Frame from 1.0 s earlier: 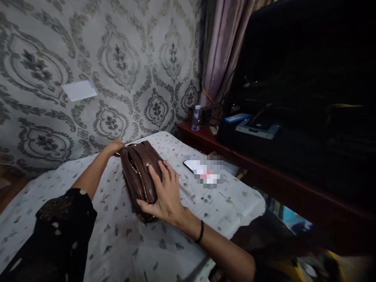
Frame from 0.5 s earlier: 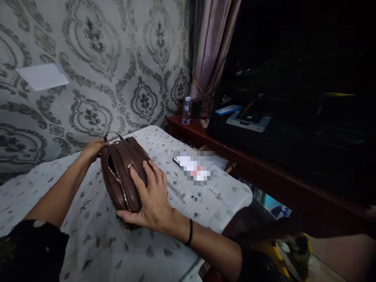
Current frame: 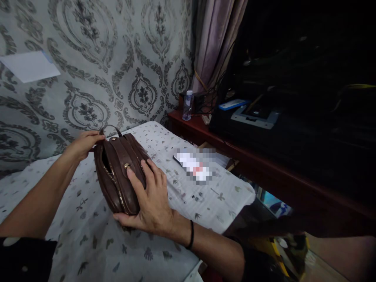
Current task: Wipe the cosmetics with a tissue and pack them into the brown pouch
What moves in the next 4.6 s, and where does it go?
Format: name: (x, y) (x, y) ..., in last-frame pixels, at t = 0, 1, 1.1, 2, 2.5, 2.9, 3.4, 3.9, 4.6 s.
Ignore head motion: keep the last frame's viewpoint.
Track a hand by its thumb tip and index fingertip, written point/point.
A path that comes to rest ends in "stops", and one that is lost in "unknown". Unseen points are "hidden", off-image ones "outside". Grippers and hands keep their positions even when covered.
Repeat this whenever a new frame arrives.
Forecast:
brown leather pouch: (122, 176) (127, 179) (127, 178) (125, 179) (125, 182) (125, 180) (125, 181) (126, 182) (127, 185)
left hand: (108, 137)/(102, 138) (124, 127)/(117, 129) (123, 124)/(117, 128) (105, 138)/(102, 142) (121, 131)/(115, 133) (125, 129)/(116, 134) (116, 138)/(112, 138) (105, 144)/(102, 146) (107, 155)/(105, 156)
right hand: (113, 215)/(127, 169) (117, 207)/(126, 170) (117, 207)/(126, 170) (115, 208)/(126, 170) (120, 209)/(125, 176) (124, 205)/(128, 176) (122, 209)/(129, 176) (123, 206)/(130, 176) (126, 212)/(135, 175)

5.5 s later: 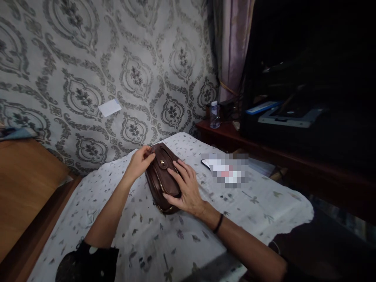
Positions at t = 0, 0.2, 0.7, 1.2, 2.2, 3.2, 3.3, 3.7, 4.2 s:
left hand: (155, 153)/(154, 153) (162, 147)/(161, 143) (164, 141)/(165, 145) (165, 151)/(162, 142) (153, 153)/(151, 158) (157, 163)/(156, 166) (158, 164)/(156, 169) (164, 152)/(167, 146) (170, 147)/(166, 149)
right hand: (164, 192)/(166, 169) (165, 192)/(166, 170) (169, 188)/(169, 171) (166, 189)/(169, 168) (166, 190)/(170, 168) (169, 188)/(160, 178) (169, 188)/(160, 178) (171, 192)/(172, 176) (171, 193)/(171, 179)

